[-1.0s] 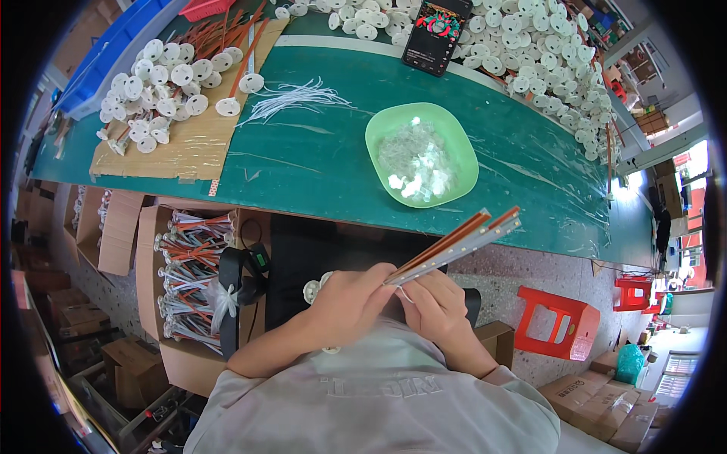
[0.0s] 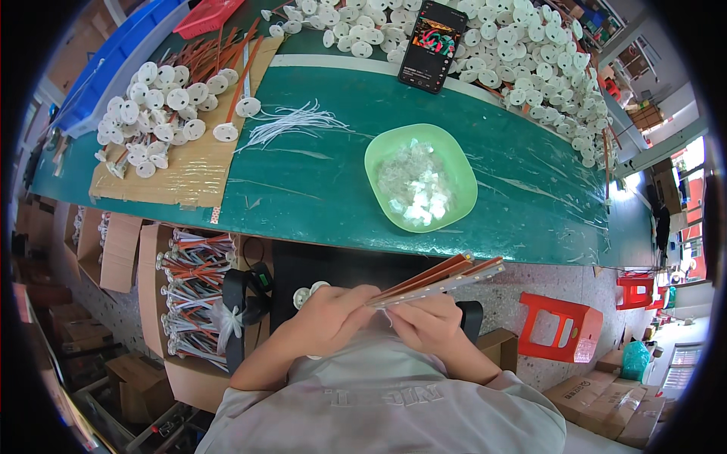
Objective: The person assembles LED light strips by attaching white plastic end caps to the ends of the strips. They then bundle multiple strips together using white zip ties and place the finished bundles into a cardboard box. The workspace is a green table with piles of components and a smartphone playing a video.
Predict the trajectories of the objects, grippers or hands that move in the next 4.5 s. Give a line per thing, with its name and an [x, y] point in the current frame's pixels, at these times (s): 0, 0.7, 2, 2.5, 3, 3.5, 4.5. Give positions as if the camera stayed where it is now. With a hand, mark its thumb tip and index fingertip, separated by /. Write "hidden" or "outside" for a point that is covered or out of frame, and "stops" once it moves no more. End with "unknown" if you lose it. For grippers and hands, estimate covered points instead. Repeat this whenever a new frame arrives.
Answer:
bundle of LED strips with white end caps: [395, 294] [397, 292] [399, 287] [379, 282] [116, 321] [155, 273] [196, 240]
left hand: [370, 314]/[378, 298] [376, 313]/[381, 297] [374, 306]/[378, 292] [361, 317]/[388, 300] [73, 311]/[83, 300] [141, 264]/[148, 263] [208, 248]/[200, 231]
right hand: [389, 310]/[392, 304] [396, 307]/[396, 298] [396, 302]/[405, 293] [361, 310]/[363, 266] [290, 234]/[282, 204] [325, 219]/[325, 193] [329, 225]/[339, 197]

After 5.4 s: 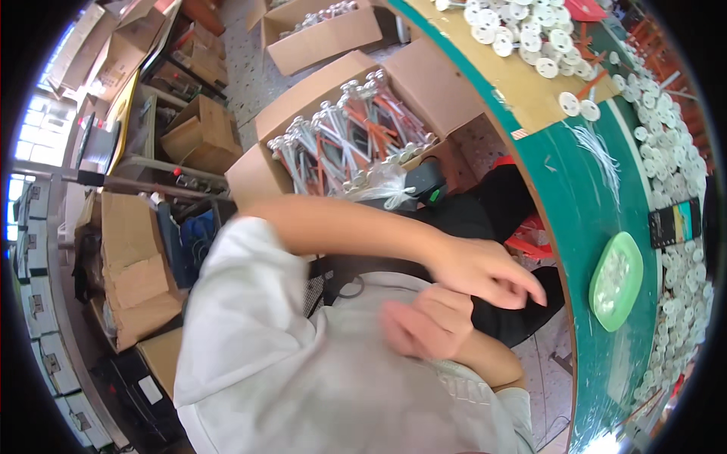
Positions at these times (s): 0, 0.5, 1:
left hand: [514, 305]/[534, 302] [483, 402]/[504, 380] [477, 403]/[502, 383]

